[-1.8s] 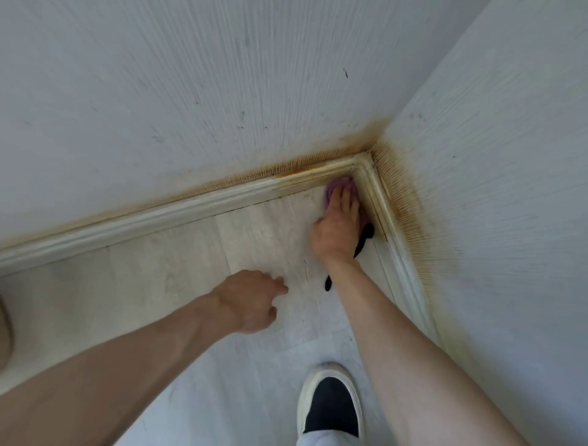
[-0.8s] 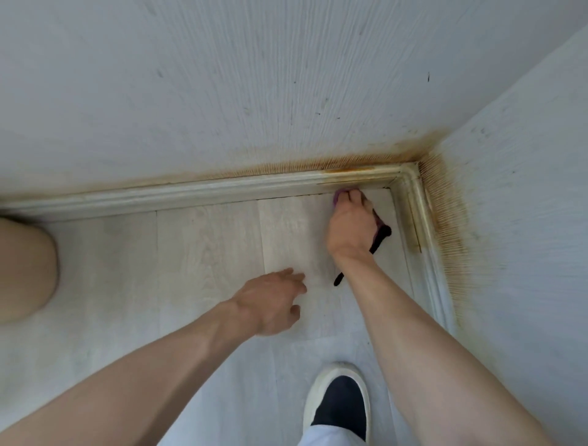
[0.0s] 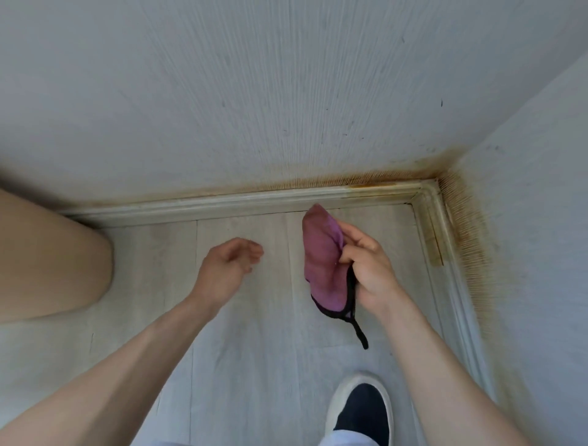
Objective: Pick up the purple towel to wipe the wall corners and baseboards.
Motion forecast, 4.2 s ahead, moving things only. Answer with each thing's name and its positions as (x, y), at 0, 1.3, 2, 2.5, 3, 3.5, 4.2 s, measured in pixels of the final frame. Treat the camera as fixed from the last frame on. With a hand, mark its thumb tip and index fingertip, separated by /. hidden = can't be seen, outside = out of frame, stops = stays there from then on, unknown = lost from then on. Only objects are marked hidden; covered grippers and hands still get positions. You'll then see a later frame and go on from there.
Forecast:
purple towel with black trim: (327, 262) (296, 280) (252, 273) (239, 247) (230, 246) (230, 246) (257, 246)
left hand: (246, 262)/(261, 252) (280, 284)/(285, 261) (233, 259)/(232, 254) (211, 245)/(218, 225) (201, 243)/(216, 227) (211, 247)/(226, 237) (234, 246)/(247, 235)
right hand: (337, 263)/(325, 224) (307, 277)/(307, 259) (275, 249)/(273, 236) (260, 244)/(264, 223) (240, 247)/(250, 221) (239, 247)/(246, 219) (276, 241)/(271, 219)

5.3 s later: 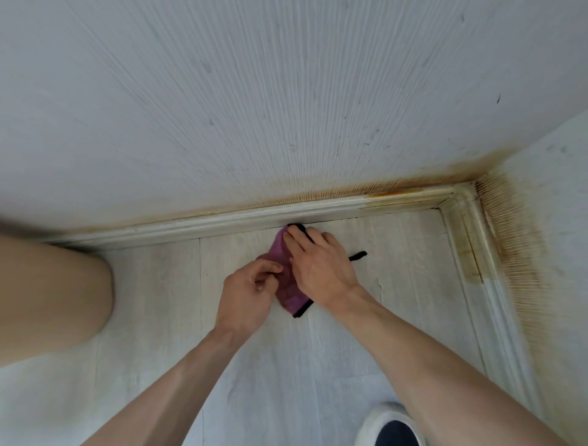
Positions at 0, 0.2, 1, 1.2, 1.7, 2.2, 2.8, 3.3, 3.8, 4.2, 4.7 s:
purple towel with black trim: (288, 270) (298, 267) (326, 257) (340, 253) (321, 259) (302, 259) (292, 259) (301, 262) (320, 256) (326, 254) (306, 257)
left hand: (269, 279)/(285, 270) (272, 276)/(287, 266) (272, 275)/(282, 274) (271, 273)/(281, 273) (266, 284)/(272, 264) (271, 289)/(268, 249) (269, 290)/(269, 248) (268, 295)/(266, 251) stops
right hand: (296, 260)/(292, 235) (314, 260)/(312, 234) (351, 247)/(343, 228) (361, 254)/(361, 229) (335, 260)/(337, 231) (310, 257)/(307, 230) (303, 257)/(298, 235) (323, 256)/(314, 233) (347, 251)/(337, 231) (355, 249)/(345, 235) (333, 251)/(323, 241)

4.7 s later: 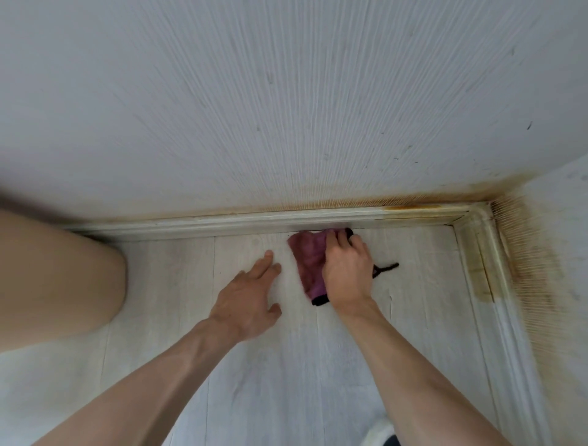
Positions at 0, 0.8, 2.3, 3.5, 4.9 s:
purple towel with black trim: (319, 264) (308, 266) (292, 262) (288, 262) (353, 264)
left hand: (279, 302)/(278, 257) (276, 301)/(278, 256) (277, 305)/(283, 260) (274, 267)/(280, 252) (310, 278)/(322, 269)
right hand: (346, 259)/(337, 249) (331, 252)/(329, 240) (311, 253)/(307, 250) (309, 265)/(298, 243) (352, 250)/(353, 242)

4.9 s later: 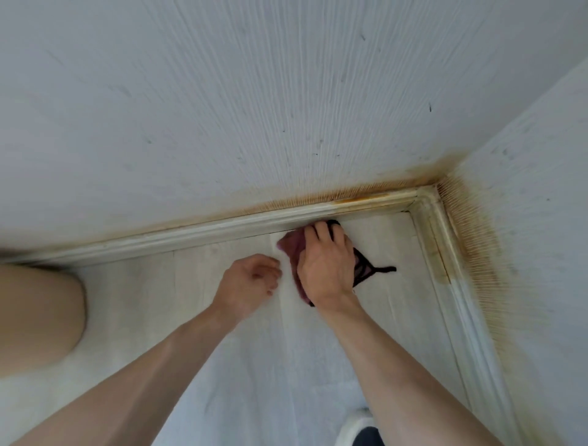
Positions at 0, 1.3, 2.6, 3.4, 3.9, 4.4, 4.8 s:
purple towel with black trim: (312, 261) (289, 266) (353, 280) (385, 275) (387, 281) (387, 306) (386, 316)
left hand: (270, 281)/(280, 271) (202, 310)/(211, 303) (260, 288)/(270, 284) (295, 287)/(307, 286) (328, 298)/(339, 298) (364, 300)/(353, 299) (382, 301)/(385, 301)
right hand: (309, 248)/(311, 240) (299, 264)/(302, 241) (349, 289)/(367, 255) (379, 279)/(410, 253) (388, 284)/(409, 258) (407, 315)/(430, 289) (405, 310)/(418, 316)

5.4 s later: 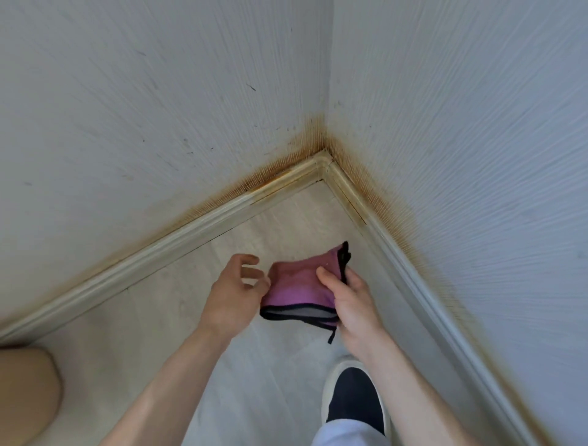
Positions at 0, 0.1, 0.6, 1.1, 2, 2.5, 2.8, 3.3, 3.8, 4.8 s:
purple towel with black trim: (303, 287) (314, 279) (316, 256) (307, 259) (311, 283) (319, 283) (325, 301) (367, 272) (362, 267) (364, 234)
left hand: (269, 275)/(265, 264) (277, 268)/(276, 257) (313, 240)/(313, 254) (274, 231)/(278, 247) (281, 267)/(288, 260) (293, 279)/(299, 266) (314, 258)/(317, 266) (343, 274)/(364, 241) (362, 267)/(361, 248) (357, 229)/(365, 226)
right hand: (316, 270)/(313, 263) (314, 270)/(314, 254) (297, 282)/(303, 262) (340, 239)/(339, 275) (348, 243)/(331, 248) (316, 307)/(317, 272) (343, 286)/(335, 292) (374, 261)/(373, 257) (400, 270)/(393, 263) (394, 313)/(382, 311)

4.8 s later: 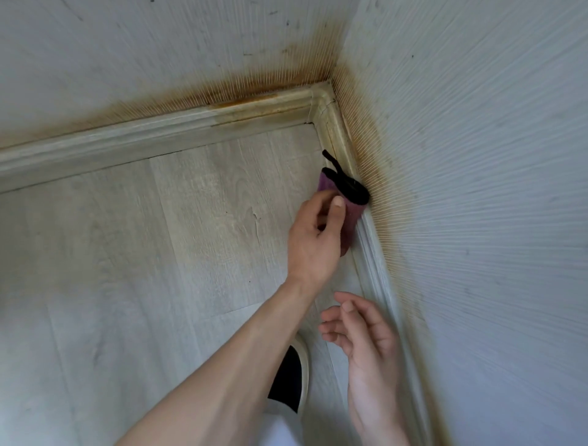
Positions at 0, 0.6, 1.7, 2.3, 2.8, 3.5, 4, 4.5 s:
purple towel with black trim: (343, 207) (347, 199) (329, 120) (328, 143) (322, 107) (347, 224) (340, 222) (327, 179)
left hand: (336, 199)/(346, 198) (360, 203)/(354, 200) (333, 129)/(329, 131) (338, 143)/(336, 149) (325, 99)/(319, 109) (345, 231)/(349, 228) (332, 192)/(342, 190) (334, 182)/(343, 193)
right hand: (348, 307)/(334, 300) (339, 307)/(335, 306) (321, 321)/(308, 314) (316, 307)/(310, 307) (309, 327)/(299, 320) (319, 324)/(312, 326) (325, 340)/(319, 333) (329, 351)/(319, 341)

